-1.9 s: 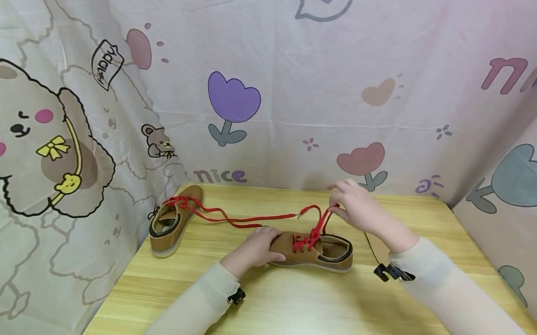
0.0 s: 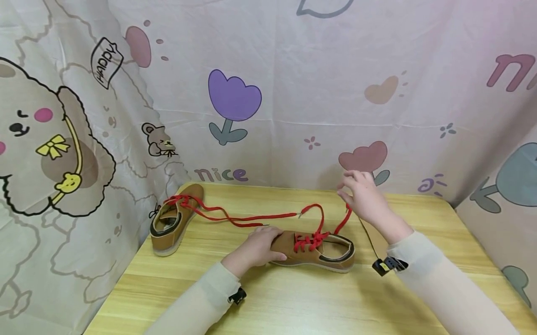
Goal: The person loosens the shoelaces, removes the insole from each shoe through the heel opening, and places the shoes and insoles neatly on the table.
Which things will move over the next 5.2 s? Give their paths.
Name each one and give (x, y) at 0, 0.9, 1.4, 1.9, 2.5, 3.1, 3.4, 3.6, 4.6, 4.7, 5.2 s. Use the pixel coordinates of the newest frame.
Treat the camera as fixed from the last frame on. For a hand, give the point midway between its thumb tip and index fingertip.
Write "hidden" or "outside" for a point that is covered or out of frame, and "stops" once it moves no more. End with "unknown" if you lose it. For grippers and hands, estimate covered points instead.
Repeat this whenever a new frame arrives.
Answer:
red shoelace: (320, 235) (318, 237) (320, 232) (318, 233) (316, 237) (308, 241) (305, 241) (305, 242) (322, 222) (322, 221) (326, 218)
right hand: (335, 192) (319, 240) (322, 228) (324, 215) (317, 235) (310, 252) (312, 251) (313, 252) (322, 202) (327, 192) (350, 159)

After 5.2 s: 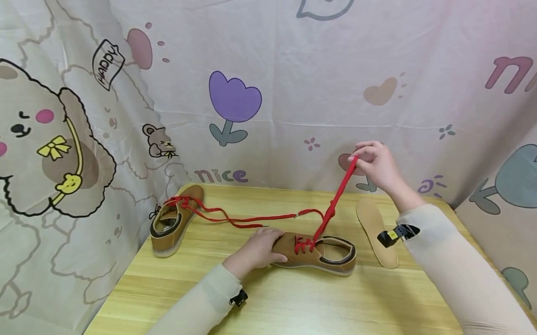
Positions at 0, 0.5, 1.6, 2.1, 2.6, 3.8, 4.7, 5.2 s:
red shoelace: (326, 219) (322, 230) (323, 229) (322, 228) (324, 226) (320, 232) stops
right hand: (349, 160) (347, 184) (334, 223) (327, 229) (337, 211) (346, 182) (333, 212) (328, 226)

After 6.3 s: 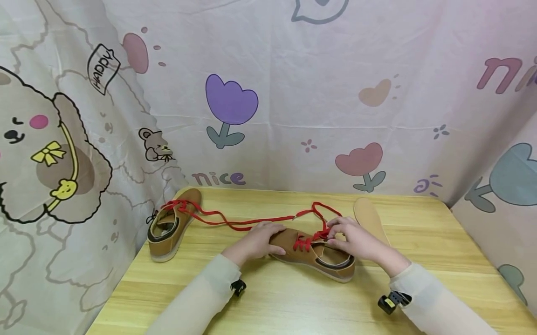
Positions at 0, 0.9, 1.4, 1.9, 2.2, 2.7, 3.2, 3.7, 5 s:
red shoelace: (320, 234) (320, 234) (320, 234) (320, 234) (320, 234) (320, 234) (320, 234) (320, 234) (301, 228)
left hand: (281, 242) (270, 238) (275, 227) (278, 235) (288, 244) (294, 243) (290, 235) (290, 233) (282, 241)
right hand: (326, 246) (328, 247) (327, 253) (323, 249) (319, 247) (318, 251) (313, 255) (309, 250) (314, 241)

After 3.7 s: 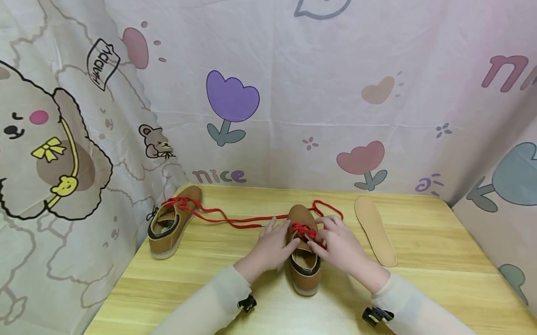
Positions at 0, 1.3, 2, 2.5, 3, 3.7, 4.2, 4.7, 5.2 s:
left hand: (290, 231) (283, 239) (280, 227) (272, 231) (278, 235) (282, 220) (286, 210) (288, 214) (283, 217)
right hand: (309, 248) (314, 239) (314, 234) (322, 235) (320, 234) (315, 240) (317, 249) (319, 252) (326, 248)

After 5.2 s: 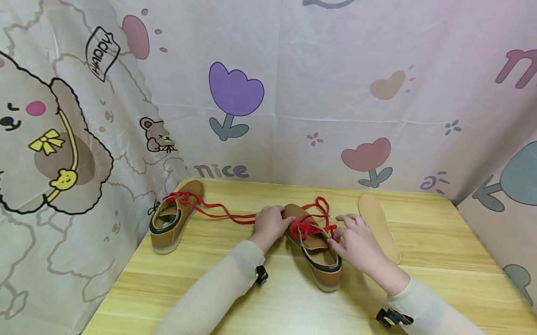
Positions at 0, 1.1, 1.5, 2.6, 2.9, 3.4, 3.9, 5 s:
left hand: (286, 214) (284, 215) (281, 216) (270, 232) (270, 232) (274, 236) stops
right hand: (330, 246) (334, 245) (341, 249) (332, 230) (332, 230) (325, 233) (319, 236) (323, 232)

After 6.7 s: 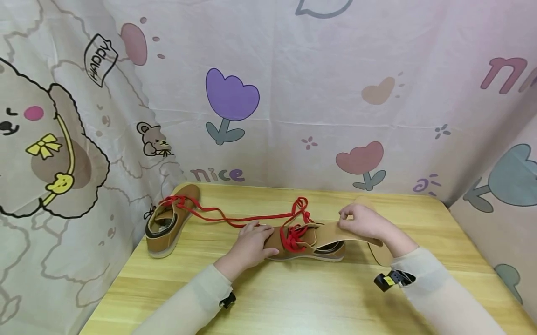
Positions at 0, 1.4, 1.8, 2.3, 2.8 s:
tan insole: (345, 234) (374, 244) (388, 240) (399, 226) (412, 227)
right hand: (339, 226) (375, 233) (389, 230) (405, 219) (422, 221)

